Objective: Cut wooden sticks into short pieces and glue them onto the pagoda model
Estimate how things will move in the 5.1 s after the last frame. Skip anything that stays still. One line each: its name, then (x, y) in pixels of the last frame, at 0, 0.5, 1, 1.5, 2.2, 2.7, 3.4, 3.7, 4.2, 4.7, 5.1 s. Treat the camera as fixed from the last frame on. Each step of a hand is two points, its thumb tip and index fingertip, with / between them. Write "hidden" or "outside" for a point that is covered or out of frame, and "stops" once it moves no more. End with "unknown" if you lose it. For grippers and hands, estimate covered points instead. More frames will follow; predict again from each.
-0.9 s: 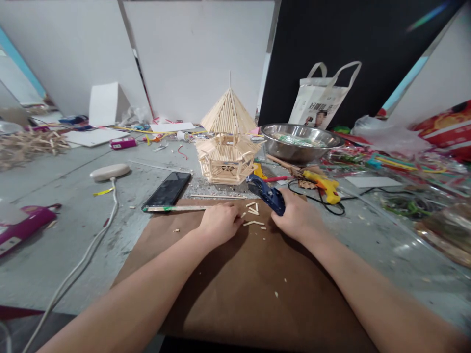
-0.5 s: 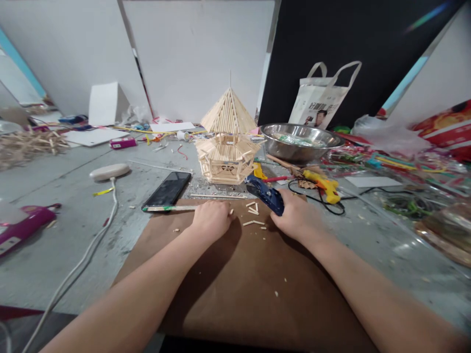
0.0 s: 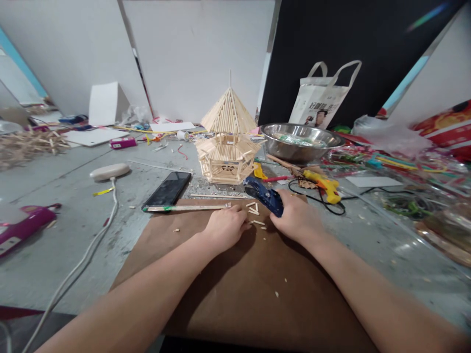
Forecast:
blue hand cutter: (265, 195) (267, 197) (266, 196) (259, 201) (258, 202) (257, 203) (256, 205) (255, 206) (255, 206) (257, 203) (258, 203)
short wooden stick: (250, 223) (241, 205) (235, 202) (239, 197) (240, 198) (239, 199) (238, 200) (236, 199) (235, 200) (239, 198) (240, 197)
left hand: (250, 225)/(244, 224) (245, 207)/(243, 207) (238, 196)/(236, 195) (241, 199)/(242, 201) (249, 207)/(245, 209) (244, 211)/(249, 209) (235, 212)/(245, 216) (233, 212)/(244, 214) (235, 212)/(244, 213) (245, 208)/(246, 211) (244, 208)/(246, 212)
right hand: (273, 210)/(274, 194) (277, 215)/(273, 192) (276, 214)/(273, 192) (272, 217)/(269, 194) (270, 218)/(268, 196) (272, 220)/(267, 197) (269, 219)/(266, 201) (269, 221)/(266, 203) (269, 223)/(266, 207) (271, 219)/(269, 205) (270, 219)/(268, 200)

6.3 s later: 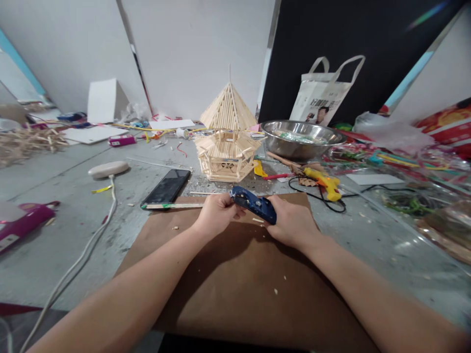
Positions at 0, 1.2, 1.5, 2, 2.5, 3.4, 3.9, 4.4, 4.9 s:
blue hand cutter: (255, 204) (265, 193) (263, 194) (265, 192) (265, 193) (268, 195) (265, 195) (264, 201) (261, 198)
short wooden stick: (258, 220) (258, 220) (258, 220) (258, 220) (256, 222) (239, 198) (247, 202) (250, 207) (244, 194)
left hand: (235, 210)/(243, 211) (233, 204)/(231, 207) (229, 210)/(224, 214) (247, 215)/(248, 211) (256, 224)/(253, 225) (242, 198)/(238, 200) (246, 200)/(241, 201) (256, 219)/(252, 225) (243, 203)/(243, 211)
right hand: (269, 220)/(267, 205) (273, 210)/(276, 195) (273, 210)/(275, 195) (273, 209)/(274, 195) (273, 210)/(273, 195) (265, 206)/(272, 189) (262, 209)/(271, 190) (258, 214)/(267, 192) (268, 211)/(267, 191)

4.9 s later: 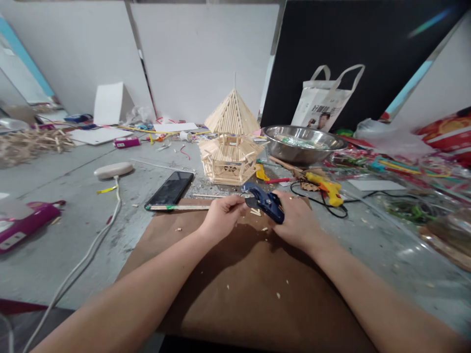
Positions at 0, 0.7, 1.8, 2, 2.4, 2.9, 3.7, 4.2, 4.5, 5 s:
short wooden stick: (248, 197) (245, 199) (242, 201) (243, 202) (244, 198) (243, 199) (242, 199) (240, 200) (241, 201) (235, 204)
left hand: (246, 207)/(246, 214) (243, 212)/(246, 218) (245, 214)/(248, 218) (246, 212)/(248, 217) (244, 211)/(246, 216) (240, 213)/(246, 217) (240, 213)/(245, 217) (241, 212)/(246, 217) (245, 211)/(247, 217) (232, 209)/(229, 214)
right hand: (271, 215)/(270, 195) (271, 220)/(268, 200) (270, 221)/(269, 208) (271, 220)/(270, 209) (271, 220)/(269, 201) (270, 221)/(268, 203) (270, 222)/(268, 204) (271, 223)/(270, 210) (271, 223)/(270, 211) (275, 211)/(279, 198)

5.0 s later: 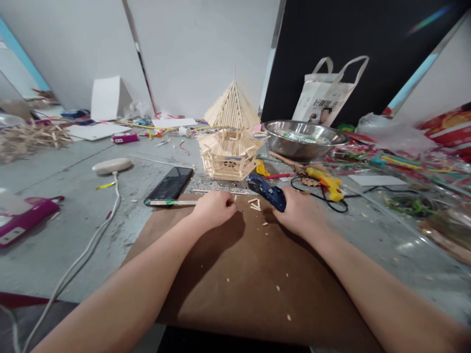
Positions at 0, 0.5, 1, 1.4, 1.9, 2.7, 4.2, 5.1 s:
blue hand cutter: (268, 192) (270, 191) (268, 192) (268, 193) (266, 194) (270, 192) (263, 199) (260, 201)
short wooden stick: (255, 208) (255, 208) (254, 209) (248, 205) (243, 192) stops
left hand: (231, 204)/(229, 209) (236, 202)/(234, 201) (253, 215)/(254, 211) (248, 209)/(245, 209) (244, 197)/(246, 197) (244, 200)/(246, 204) (247, 201)/(248, 203) (246, 207)/(249, 211)
right hand: (275, 206)/(280, 193) (275, 204)/(281, 194) (274, 204)/(280, 194) (273, 205)/(278, 194) (273, 208)/(273, 193) (277, 206)/(277, 187) (275, 213)/(265, 186) (273, 215)/(264, 191)

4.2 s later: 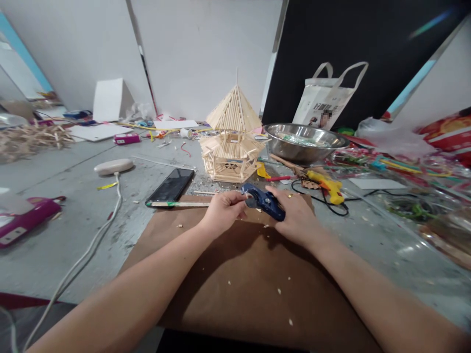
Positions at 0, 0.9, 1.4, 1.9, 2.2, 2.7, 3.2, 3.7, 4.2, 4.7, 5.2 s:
left hand: (248, 203)/(249, 205) (247, 209)/(250, 213) (243, 211)/(248, 215) (240, 211)/(247, 214) (243, 209)/(248, 213) (245, 210)/(249, 212) (245, 210)/(250, 212) (247, 210)/(250, 212) (249, 205)/(248, 211) (250, 207)/(252, 212) (248, 209)/(252, 215)
right hand: (276, 216)/(267, 188) (274, 217)/(265, 193) (274, 219)/(265, 196) (274, 219)/(265, 196) (274, 218)/(266, 198) (273, 219)/(267, 203) (275, 219)/(271, 208) (274, 218)/(272, 207) (277, 210)/(277, 194) (275, 217)/(272, 196) (276, 216)/(271, 198)

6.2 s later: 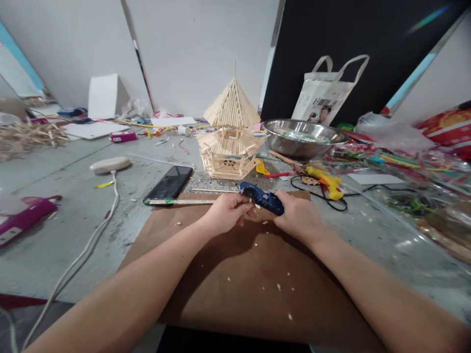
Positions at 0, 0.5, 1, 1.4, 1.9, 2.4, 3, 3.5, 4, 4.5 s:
short wooden stick: (248, 199) (235, 198) hidden hidden hidden hidden hidden hidden hidden hidden
short wooden stick: (256, 205) (256, 205) (256, 206) (254, 209) (244, 198) (242, 189) (246, 192) (243, 194) stops
left hand: (252, 205)/(253, 214) (234, 204)/(228, 212) (256, 211)/(256, 202) (251, 211)/(253, 205) (245, 203)/(244, 203) (247, 193)/(246, 196) (247, 206)/(252, 199) (249, 208)/(253, 201) stops
right hand: (280, 212)/(275, 201) (276, 203)/(279, 190) (275, 204)/(277, 191) (276, 204)/(276, 190) (273, 207)/(277, 188) (277, 209)/(273, 188) (272, 213)/(268, 193) stops

